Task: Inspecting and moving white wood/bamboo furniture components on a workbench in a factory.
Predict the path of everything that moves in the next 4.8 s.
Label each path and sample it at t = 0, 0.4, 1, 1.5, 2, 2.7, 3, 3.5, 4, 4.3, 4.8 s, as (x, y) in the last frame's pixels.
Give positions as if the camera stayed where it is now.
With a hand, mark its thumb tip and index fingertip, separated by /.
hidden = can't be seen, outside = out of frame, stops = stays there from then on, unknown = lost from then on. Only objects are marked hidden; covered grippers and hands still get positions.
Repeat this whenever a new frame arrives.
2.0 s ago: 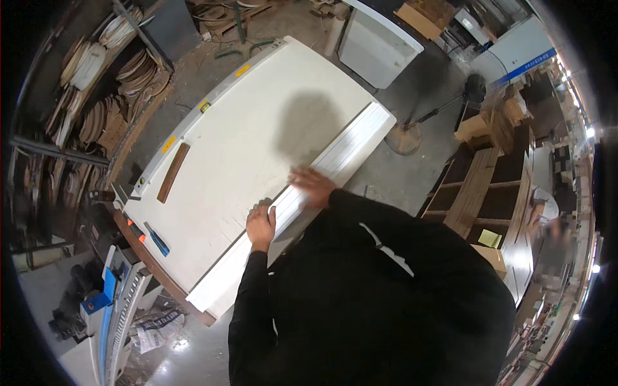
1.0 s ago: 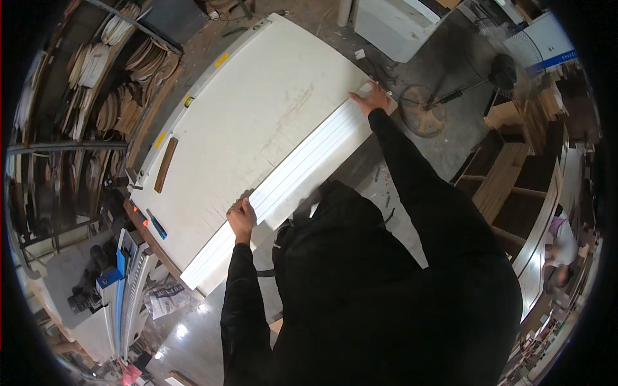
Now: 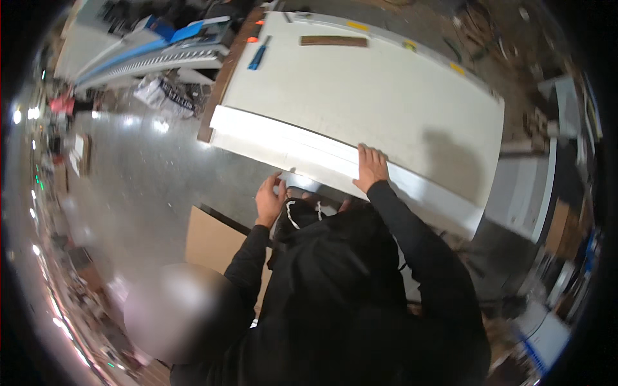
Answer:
bundle of long white strips: (343, 162) (328, 149) (248, 139) (155, 205) (167, 263) (193, 311) (201, 301) (209, 284) (211, 272) (216, 274) (217, 266)
left hand: (283, 182)/(280, 173) (275, 200)/(269, 192) (259, 173)/(281, 153) (166, 199)/(175, 187) (167, 276)/(174, 270) (211, 324)/(214, 315) (224, 311)/(223, 302) (231, 296)/(233, 290) (242, 295)/(242, 290) (241, 299)/(243, 293) (250, 289)/(251, 284)
right hand: (356, 178)/(361, 145) (368, 188)/(373, 157) (299, 199)/(294, 166) (180, 205)/(177, 189) (152, 198)/(165, 190) (129, 247)/(136, 243) (141, 257)/(146, 249) (165, 254)/(169, 249) (190, 250)/(189, 252) (198, 251)/(197, 254) (196, 245)/(194, 249)

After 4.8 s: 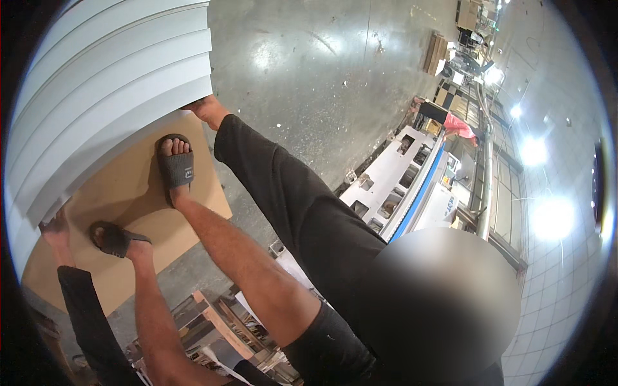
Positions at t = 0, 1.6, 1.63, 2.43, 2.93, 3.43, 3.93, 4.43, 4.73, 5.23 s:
left hand: (36, 210)/(42, 198) (172, 352)/(156, 337) (159, 362)/(144, 348) (342, 336)/(308, 316) outside/(173, 384) (232, 362)/(222, 365) (203, 368)/(192, 354) outside outside outside
right hand: (179, 127)/(181, 113) (293, 273)/(284, 272) (293, 275)/(284, 274) (346, 197)/(340, 190) (285, 170)/(273, 158) (134, 383)/(109, 377) (117, 382)/(97, 373) unknown

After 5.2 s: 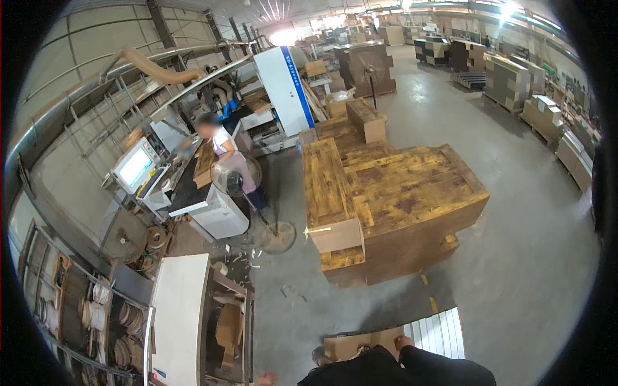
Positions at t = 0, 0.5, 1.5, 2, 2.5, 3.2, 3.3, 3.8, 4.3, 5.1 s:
long white strip: hidden hidden hidden hidden (142, 298) (142, 298) (142, 298) (155, 266) (161, 275) (183, 331)
left hand: (264, 364)/(276, 365) (250, 338)/(260, 339) (281, 359)/(280, 356) (286, 384)/outside (264, 367)/(261, 363) (218, 371)/(219, 371) (208, 365)/(210, 367) (166, 304)/(155, 302) (186, 311)/(180, 313) (191, 360)/(189, 362)
right hand: (394, 339)/(396, 340) (377, 325)/(378, 324) (381, 334)/(383, 334) (387, 336)/(392, 333) (337, 325)/(340, 322) (251, 302)/(251, 299) (220, 300)/(220, 296) (204, 294)/(204, 284) (202, 294)/(203, 284) (206, 318)/(204, 318)

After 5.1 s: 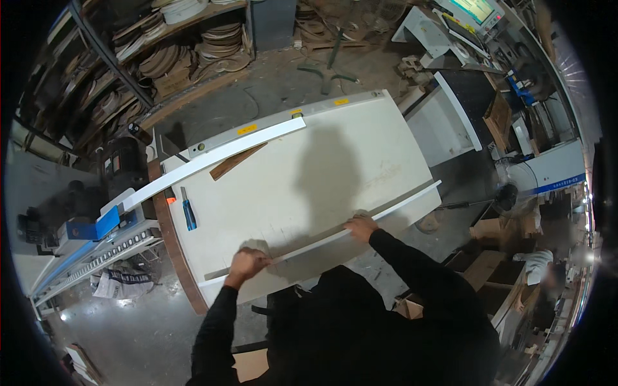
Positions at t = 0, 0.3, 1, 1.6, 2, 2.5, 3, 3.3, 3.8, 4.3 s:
long white strip: (323, 241) (323, 244) (343, 230) (342, 230) (348, 219) (318, 230) (312, 230) stops
long white strip: (188, 169) (191, 168) (294, 194) (323, 225) (333, 215) (312, 225) (308, 225) stops
left hand: (269, 261)/(261, 253) (189, 193)/(175, 176) (289, 214)/(284, 195) (305, 255)/(302, 238) (301, 249)/(297, 234) (305, 249)/(297, 236) (311, 245)/(304, 233) (312, 243)/(306, 232) stops
right hand: (351, 236)/(346, 229) (340, 239)/(335, 234) (330, 238)/(327, 217) (329, 235)/(327, 221) (380, 206)/(387, 191) (409, 175)/(414, 169) (417, 173)/(423, 166) (418, 174)/(427, 167) (353, 222)/(352, 211) (351, 219)/(352, 206)

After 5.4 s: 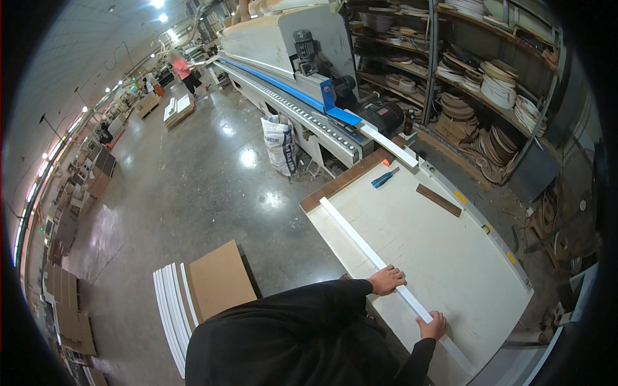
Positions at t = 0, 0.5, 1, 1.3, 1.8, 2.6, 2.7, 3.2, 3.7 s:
long white strip: (399, 289) (399, 288) (398, 288) (398, 289) (398, 288) (396, 288) (395, 288) (411, 307) (417, 303)
long white strip: (402, 287) (402, 286) (401, 286) (401, 286) (401, 287) (399, 286) (398, 285) (414, 304) (420, 299)
left hand: (396, 291)/(404, 283) (396, 291)/(404, 283) (397, 294)/(404, 283) (403, 295)/(403, 283) (403, 295)/(403, 282) (320, 320)/(321, 321) (325, 310)/(325, 313) (308, 293)/(308, 290) (274, 260)/(274, 253)
right hand: (419, 321)/(430, 318) (419, 321)/(430, 317) (418, 321)/(429, 317) (418, 321)/(429, 317) (418, 321)/(429, 317) (418, 321)/(429, 317) (417, 324)/(430, 319) (407, 320)/(427, 309) (411, 297)/(418, 291)

